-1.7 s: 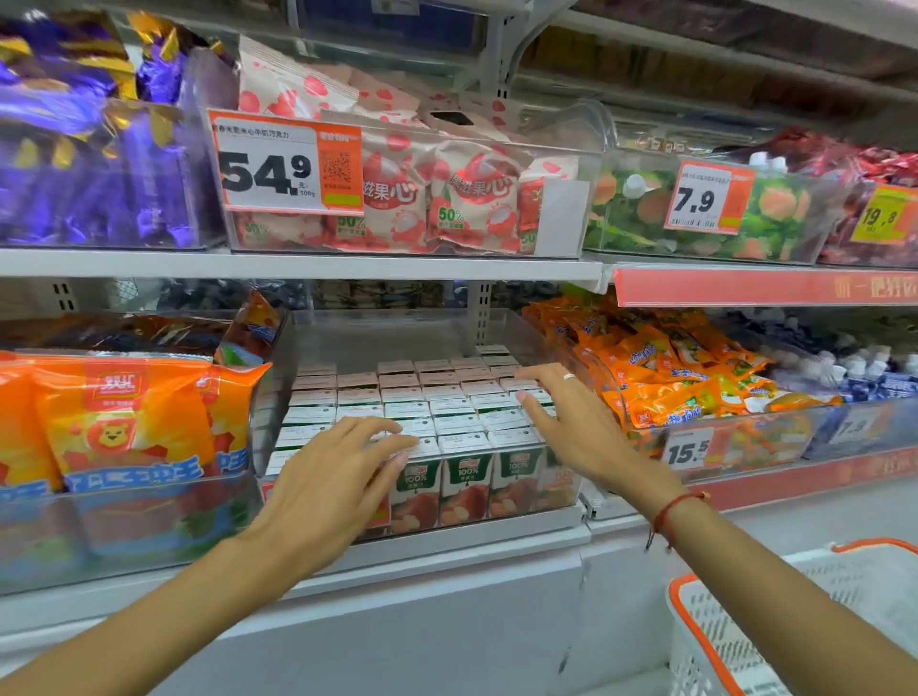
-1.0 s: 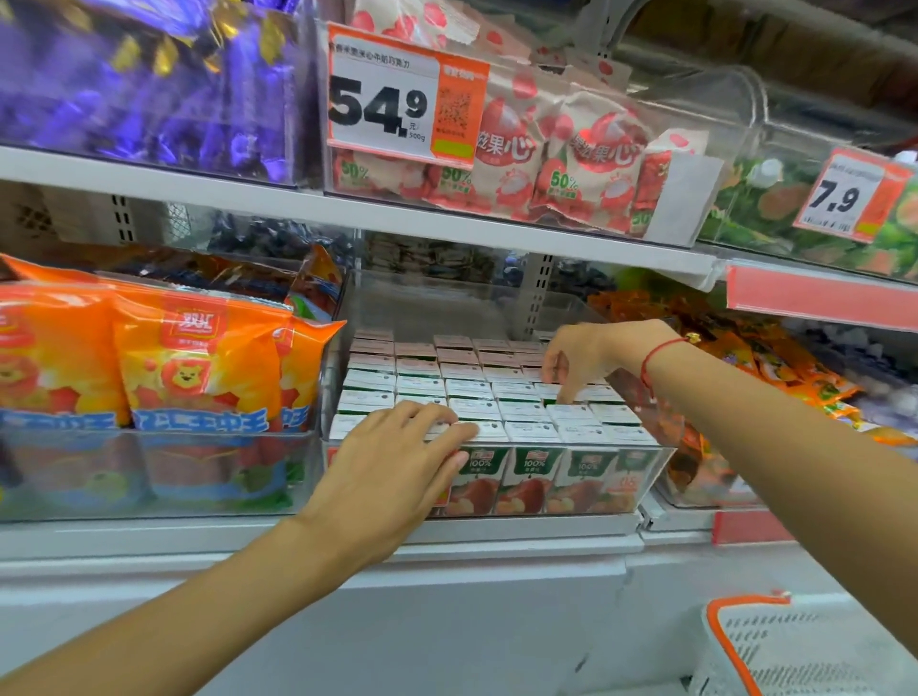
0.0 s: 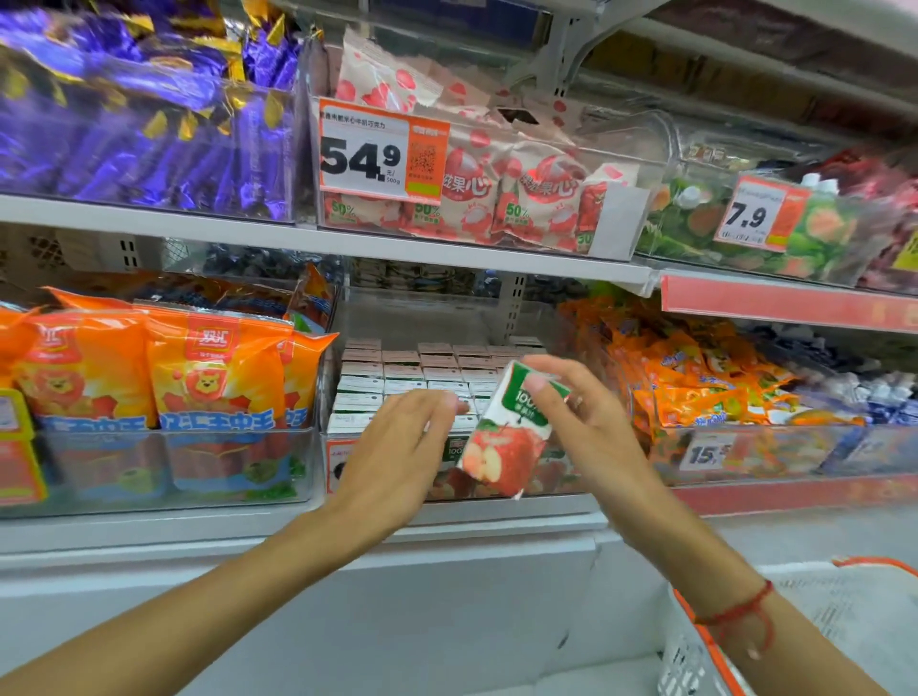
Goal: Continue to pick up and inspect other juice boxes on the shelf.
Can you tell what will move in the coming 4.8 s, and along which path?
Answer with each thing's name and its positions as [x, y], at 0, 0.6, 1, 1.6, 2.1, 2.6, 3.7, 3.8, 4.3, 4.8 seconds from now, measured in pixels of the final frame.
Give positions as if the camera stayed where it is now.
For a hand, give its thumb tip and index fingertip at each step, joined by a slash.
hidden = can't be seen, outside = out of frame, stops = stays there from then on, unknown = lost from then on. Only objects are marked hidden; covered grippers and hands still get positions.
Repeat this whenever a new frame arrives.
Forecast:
green and white apple juice box: [512, 429] [454, 459] [447, 455] [474, 493] [465, 449] [451, 446] [474, 449] [475, 448] [459, 430] [463, 459]
left hand: [453, 393]/[471, 405] [449, 428]/[455, 430] [436, 424]/[442, 415] [490, 465]/[483, 456] [454, 429]/[460, 409] [447, 427]/[450, 416] [477, 479]/[478, 402] [480, 483]/[482, 408] [452, 414]/[445, 378] [440, 421]/[451, 475]
right hand: [527, 379]/[514, 363] [473, 458]/[464, 436] [463, 504]/[471, 428] [496, 446]/[490, 462] [454, 492]/[476, 453] [483, 465]/[461, 460] [509, 445]/[483, 454] [508, 441]/[482, 455] [466, 478]/[466, 406] [491, 441]/[467, 461]

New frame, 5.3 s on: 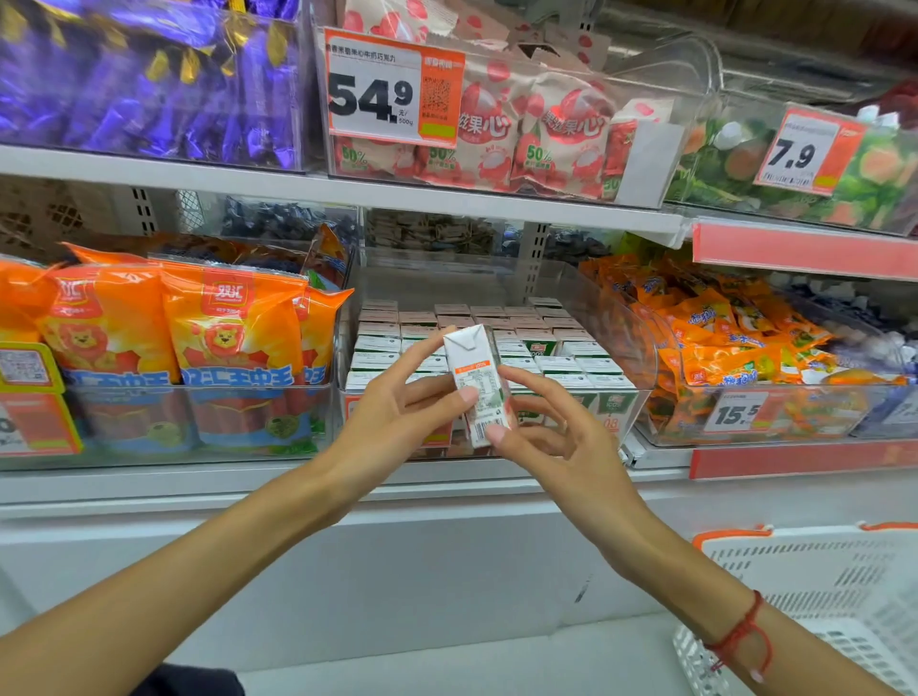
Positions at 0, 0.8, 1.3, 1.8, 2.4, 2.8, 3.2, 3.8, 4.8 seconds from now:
green and white apple juice box: [478, 386] [517, 302] [554, 339] [547, 354] stops
green and white apple juice box: hidden [538, 346] hidden hidden [539, 338] [537, 336] [538, 305] [463, 361] [471, 398]
left hand: [477, 394]/[467, 333] [516, 303]/[493, 283] [563, 346]/[552, 334] [552, 347]/[551, 342] [535, 339]/[527, 334] [534, 337]/[525, 332] [533, 278]/[519, 275] [418, 321]/[430, 317] [457, 383]/[455, 371]
right hand: [487, 423]/[497, 361] [556, 364]/[545, 358] [564, 373]/[551, 368] [572, 372]/[561, 371] [569, 366]/[555, 358] [567, 365]/[554, 356] [569, 368]/[557, 354] [539, 357]/[515, 348] [493, 418]/[487, 400]

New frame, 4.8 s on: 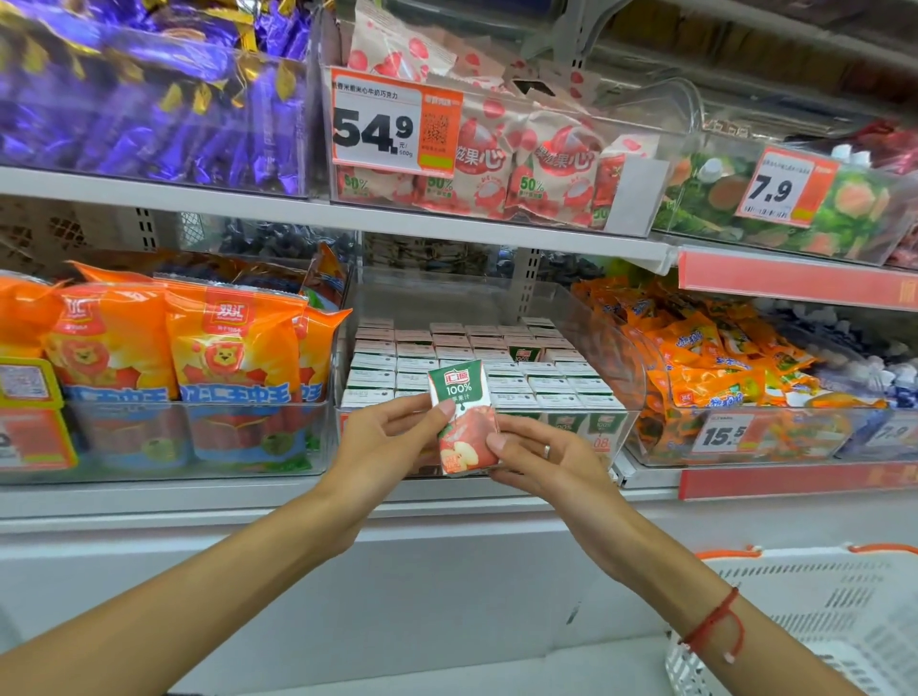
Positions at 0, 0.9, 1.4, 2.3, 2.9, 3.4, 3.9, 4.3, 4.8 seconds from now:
green and white apple juice box: [465, 418] [475, 417] [480, 418] [470, 394] [491, 431] [500, 438] [507, 417] [503, 397] [495, 414]
left hand: [452, 403]/[450, 391] [458, 396]/[468, 392] [481, 413]/[474, 375] [455, 379]/[434, 337] [483, 413]/[488, 415] [488, 407]/[469, 465] [501, 391]/[464, 408] [468, 389]/[455, 384] [484, 415]/[457, 364]
right hand: [486, 438]/[481, 420] [467, 456]/[483, 410] [506, 415]/[497, 389] [497, 429]/[488, 379] [519, 406]/[504, 413] [528, 392]/[518, 442] [485, 439]/[498, 387] [539, 397]/[537, 368] [496, 449]/[513, 399]

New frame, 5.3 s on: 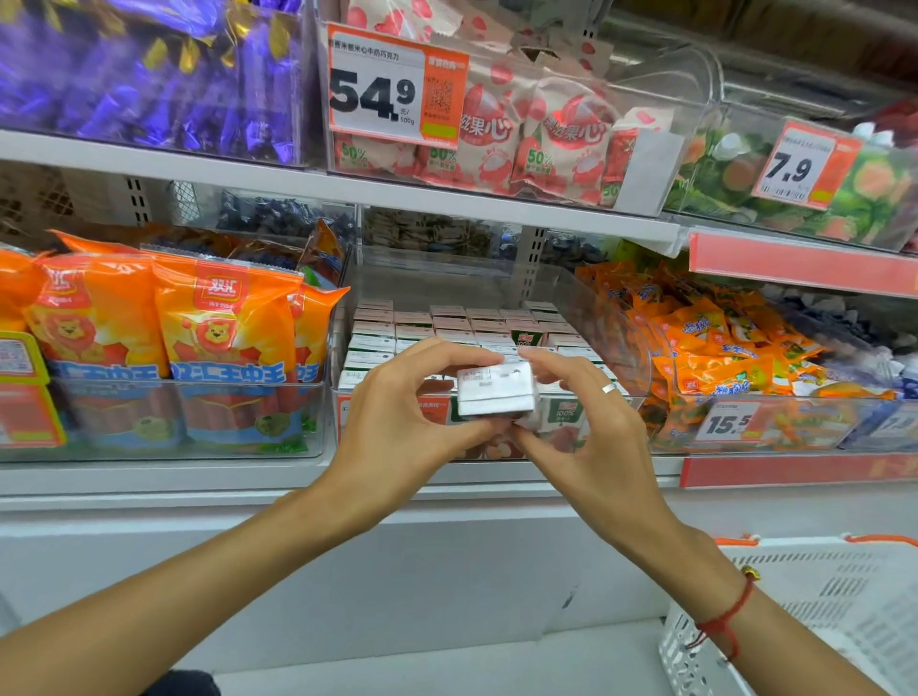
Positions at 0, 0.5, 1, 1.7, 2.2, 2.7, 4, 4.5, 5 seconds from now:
green and white apple juice box: [496, 393] [576, 324] [528, 312] [523, 336] stops
green and white apple juice box: hidden hidden hidden [526, 327] [526, 327] [525, 326] [509, 430] [470, 390] [482, 400]
left hand: [504, 419]/[503, 351] [456, 366]/[457, 351] [456, 370]/[456, 354] [458, 378]/[445, 384] [467, 381]/[446, 368] [468, 383]/[445, 374] [517, 389]/[522, 405] [461, 359]/[467, 366] [473, 369]/[483, 360]
right hand: [501, 422]/[522, 351] [566, 341]/[609, 308] [541, 326]/[522, 299] [540, 340]/[525, 333] [515, 329]/[517, 322] [517, 332]/[516, 321] [520, 370]/[519, 363] [494, 406]/[488, 388] [477, 424]/[501, 396]

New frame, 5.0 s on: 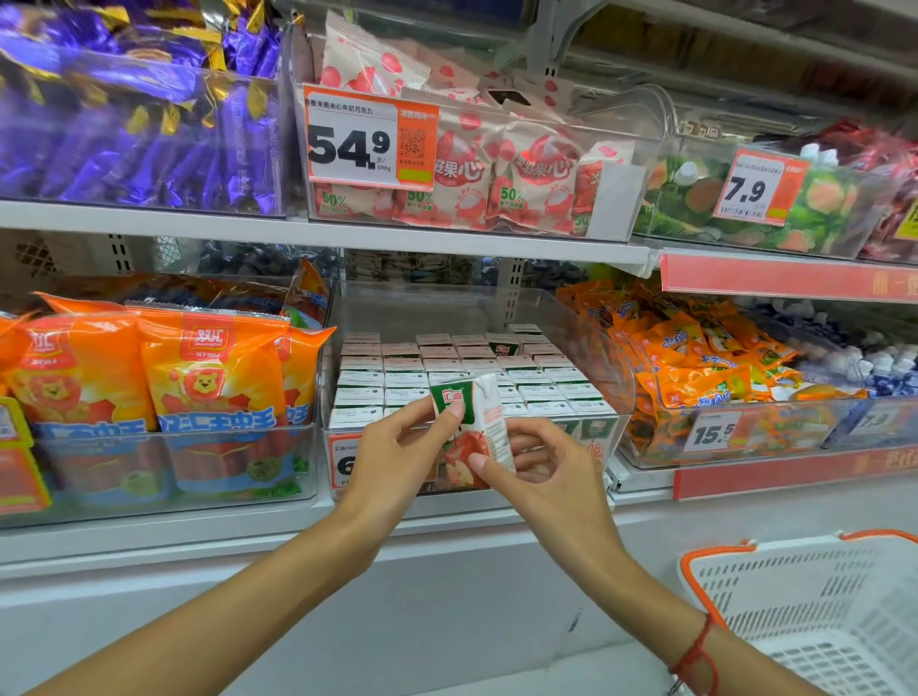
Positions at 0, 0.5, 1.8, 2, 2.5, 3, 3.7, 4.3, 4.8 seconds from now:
green and white apple juice box: [472, 432] [454, 430] [480, 412] [488, 424] [487, 425] [458, 416] [483, 422] [490, 407] [476, 411]
left hand: [461, 402]/[470, 391] [452, 397]/[458, 393] [466, 429]/[461, 378] [473, 447]/[472, 393] [472, 432]/[475, 384] [436, 387]/[421, 350] [484, 404]/[487, 417] [515, 457]/[472, 358] [420, 393]/[459, 402]
right hand: [469, 455]/[491, 426] [461, 454]/[456, 436] [488, 465]/[500, 400] [502, 459]/[509, 408] [506, 432]/[509, 373] [485, 465]/[484, 384] [519, 404]/[495, 414] [516, 405]/[483, 402] [499, 446]/[497, 386]

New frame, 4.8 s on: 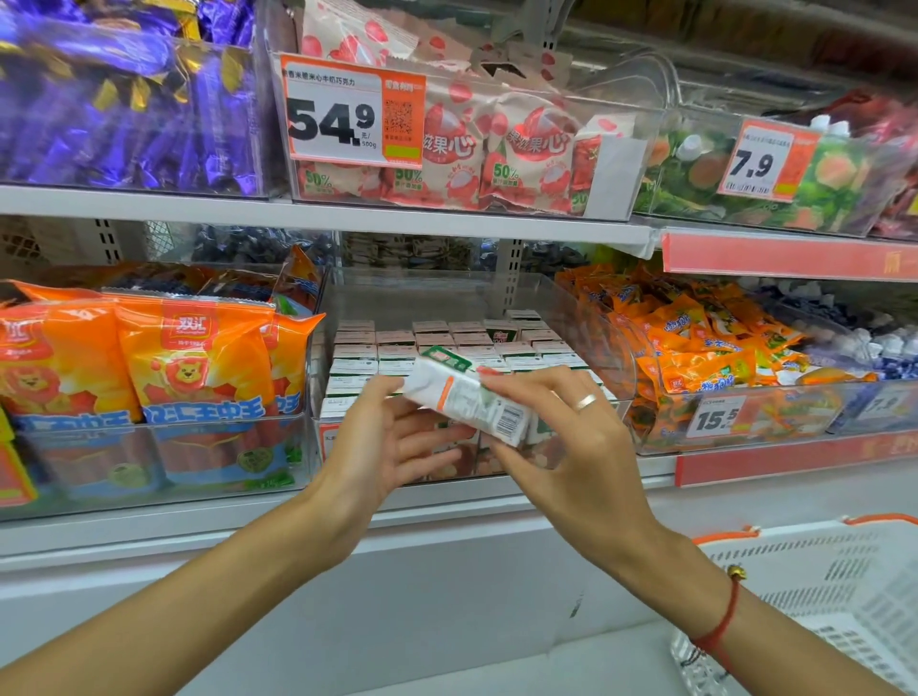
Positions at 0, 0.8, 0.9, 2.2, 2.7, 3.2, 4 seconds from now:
green and white apple juice box: [469, 397] [456, 326] [467, 306] [504, 340] [504, 339] [504, 339] hidden
green and white apple juice box: hidden hidden hidden hidden [501, 325] [497, 325] [495, 355]
left hand: [412, 380]/[452, 389] [453, 327]/[434, 305] [465, 305]/[445, 285] [509, 334]/[507, 330] [505, 321]/[509, 318] [503, 327]/[497, 325] [459, 302]/[454, 294]
right hand: [493, 433]/[490, 371] [510, 376]/[515, 321] [524, 377]/[521, 348] [530, 374]/[516, 369] [531, 373]/[517, 367] [532, 372]/[514, 369] [523, 374]/[516, 344]

